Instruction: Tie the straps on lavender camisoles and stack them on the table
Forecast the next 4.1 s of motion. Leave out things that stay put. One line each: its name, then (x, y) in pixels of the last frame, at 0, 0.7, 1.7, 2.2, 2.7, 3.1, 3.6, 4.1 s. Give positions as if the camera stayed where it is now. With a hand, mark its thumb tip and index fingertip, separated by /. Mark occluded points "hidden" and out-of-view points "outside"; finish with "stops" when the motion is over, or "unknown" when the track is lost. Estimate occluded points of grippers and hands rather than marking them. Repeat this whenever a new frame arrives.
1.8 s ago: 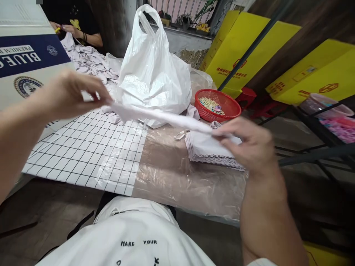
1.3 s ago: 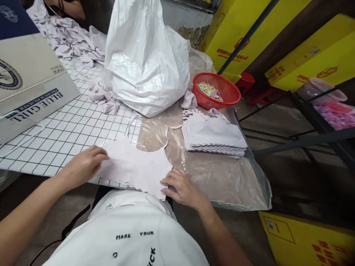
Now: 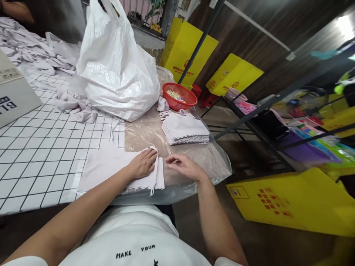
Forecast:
lavender camisole: (121, 168) (122, 169) (134, 167) (139, 166) (138, 165) (136, 169) (133, 175) (133, 175)
left hand: (155, 165)/(159, 155) (156, 166)/(160, 157) (156, 154)/(160, 148) (156, 144)/(153, 148) (155, 143)/(153, 146) (147, 149)/(146, 150) (142, 159)/(141, 160) (142, 159)/(140, 161)
right hand: (167, 164)/(165, 162) (161, 160)/(163, 166) (178, 146)/(174, 145) (155, 138)/(155, 140) (154, 138)/(153, 141) (149, 144)/(150, 146) (145, 153)/(145, 155) (143, 155)/(144, 158)

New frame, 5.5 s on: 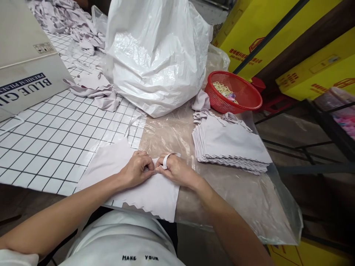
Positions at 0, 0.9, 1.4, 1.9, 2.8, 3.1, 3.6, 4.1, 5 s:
lavender camisole: (133, 189) (132, 182) (130, 179) (131, 178) (133, 181) (133, 181) (133, 182) (134, 184) (143, 184)
left hand: (154, 170)/(149, 172) (156, 171)/(157, 168) (158, 170)/(165, 166) (157, 168)/(168, 163) (156, 169)/(155, 167) (158, 169)/(153, 171) (156, 168)/(153, 171) (160, 172)/(158, 171) (181, 151)/(172, 153)
right hand: (156, 168)/(157, 173) (172, 137)/(169, 142) (170, 135)/(167, 140) (170, 140)/(168, 138) (166, 164)/(162, 166) (158, 169)/(159, 171) (159, 167)/(160, 171) (181, 125)/(180, 128) (172, 143)/(180, 154)

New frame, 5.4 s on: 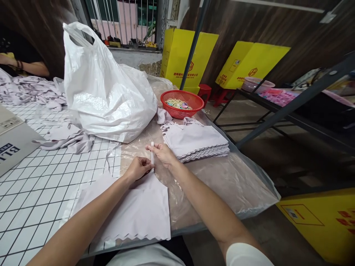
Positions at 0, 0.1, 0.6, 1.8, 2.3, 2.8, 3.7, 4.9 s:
lavender camisole: (130, 209) (131, 208) (129, 205) (128, 205) (128, 205) (124, 209) stops
left hand: (157, 165)/(150, 169) (157, 165)/(150, 168) (152, 157)/(146, 159) (146, 162)/(142, 165) (145, 171)/(141, 172) (139, 188)/(137, 190) (139, 188)/(136, 183) (141, 188)/(137, 183)
right hand: (145, 145)/(145, 149) (147, 138)/(145, 141) (151, 154)/(143, 155) (139, 168)/(141, 169) (140, 171)/(145, 172) (139, 182)/(142, 183) (139, 184)/(142, 182) (144, 184)/(146, 182)

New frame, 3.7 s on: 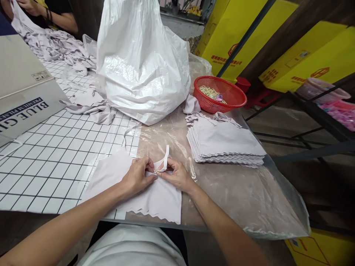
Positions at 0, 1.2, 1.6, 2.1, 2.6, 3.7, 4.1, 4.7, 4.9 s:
lavender camisole: (136, 192) (136, 193) (138, 193) (142, 189) (138, 187) (130, 188) (127, 179) (129, 187) (127, 180)
left hand: (154, 176)/(152, 169) (156, 176)/(154, 170) (158, 177)/(157, 169) (156, 175)/(158, 169) (111, 155)/(111, 154) (121, 146)/(125, 148) stops
right hand: (156, 172)/(159, 171) (162, 174)/(164, 172) (169, 151)/(177, 148) (172, 140)/(174, 136) (147, 142)/(148, 146) (121, 186)/(109, 164) (116, 203)/(112, 189) (106, 166)/(113, 172) (106, 195)/(123, 202)

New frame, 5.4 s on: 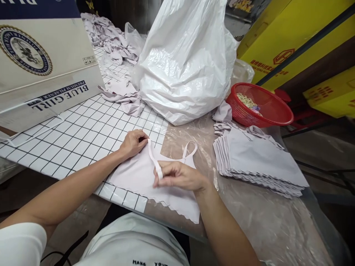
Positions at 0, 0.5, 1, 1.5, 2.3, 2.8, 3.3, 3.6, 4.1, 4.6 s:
left hand: (147, 139)/(148, 141) (149, 159)/(147, 156) (148, 160)/(146, 161) (148, 160)/(145, 158) (150, 160)/(151, 156) (148, 160)/(149, 161) (148, 160)/(145, 161) (149, 160)/(146, 161) stops
right hand: (157, 183)/(154, 189) (163, 156)/(160, 153) (151, 157)/(152, 157) (151, 156)/(152, 157) (152, 158)/(152, 158) (154, 158)/(157, 162) (152, 157)/(153, 161) (152, 157)/(153, 161) (152, 157)/(153, 161) (156, 158)/(155, 164)

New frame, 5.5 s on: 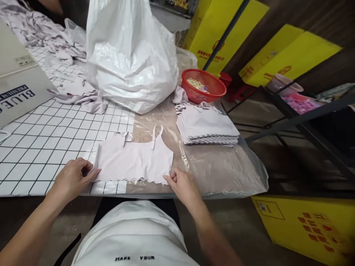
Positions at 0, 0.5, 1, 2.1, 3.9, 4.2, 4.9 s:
lavender camisole: (135, 161) (131, 232) (171, 137) (225, 100) hidden (212, 123) (212, 123)
lavender camisole: (93, 104) (93, 104) (93, 104) (93, 104) (93, 104) (91, 101) (136, 134)
right hand: (166, 176)/(174, 182) (223, 210)/(224, 200) (239, 122)/(246, 122) (251, 101)/(253, 101) unknown

